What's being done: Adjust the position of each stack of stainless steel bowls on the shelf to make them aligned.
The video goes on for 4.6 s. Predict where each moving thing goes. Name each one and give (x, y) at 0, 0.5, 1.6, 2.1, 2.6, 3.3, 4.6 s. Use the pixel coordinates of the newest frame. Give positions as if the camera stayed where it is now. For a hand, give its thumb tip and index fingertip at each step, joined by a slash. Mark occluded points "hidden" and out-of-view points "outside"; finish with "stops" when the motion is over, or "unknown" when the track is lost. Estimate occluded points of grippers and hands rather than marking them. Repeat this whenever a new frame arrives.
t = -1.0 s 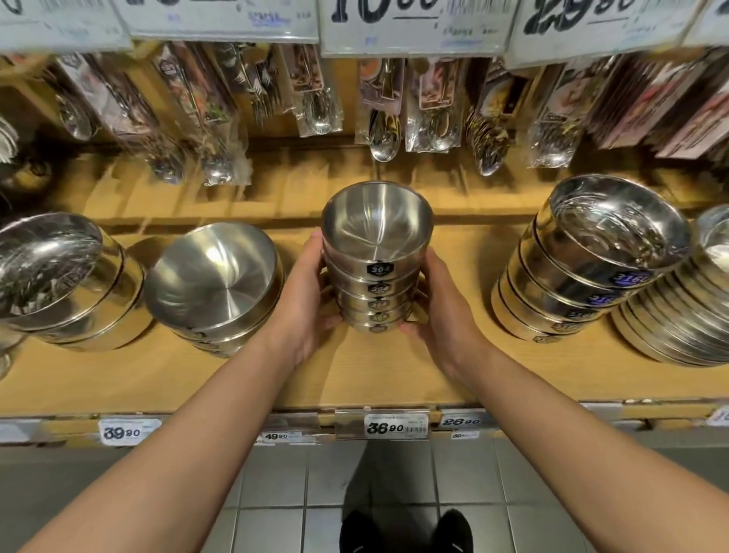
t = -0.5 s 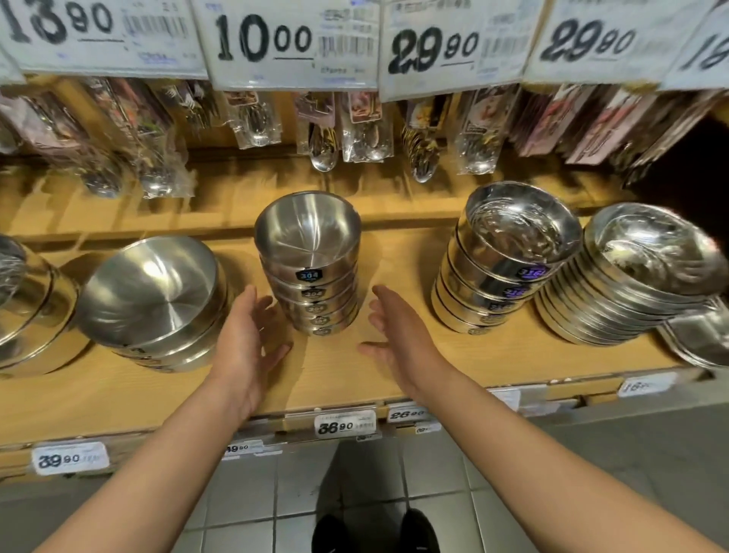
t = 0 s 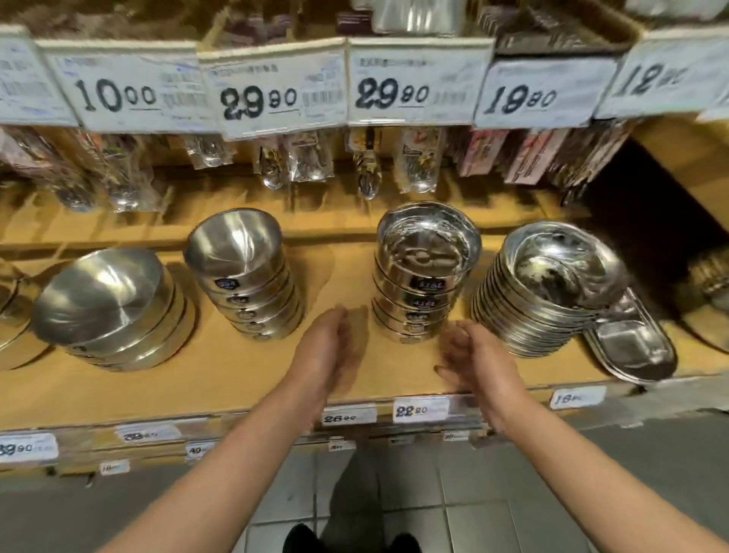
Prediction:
stack of polished deep steel bowls: (421, 270) (416, 265) (377, 254) stops
stack of shallow wide-rimmed steel bowls: (547, 287) (547, 287) (547, 287) (547, 287) (532, 285) (508, 251) (509, 257)
left hand: (343, 310)/(367, 320) (369, 254)/(385, 270) (328, 274)/(351, 273) (433, 350)/(452, 356) (491, 268)/(535, 279) (472, 230)/(501, 233) (471, 242)/(504, 245)
right hand: (458, 324)/(441, 332) (455, 270)/(427, 284) (431, 266)/(411, 270) (550, 365)/(528, 368) (598, 278)/(562, 285) (561, 243)/(535, 244) (564, 244)/(527, 253)

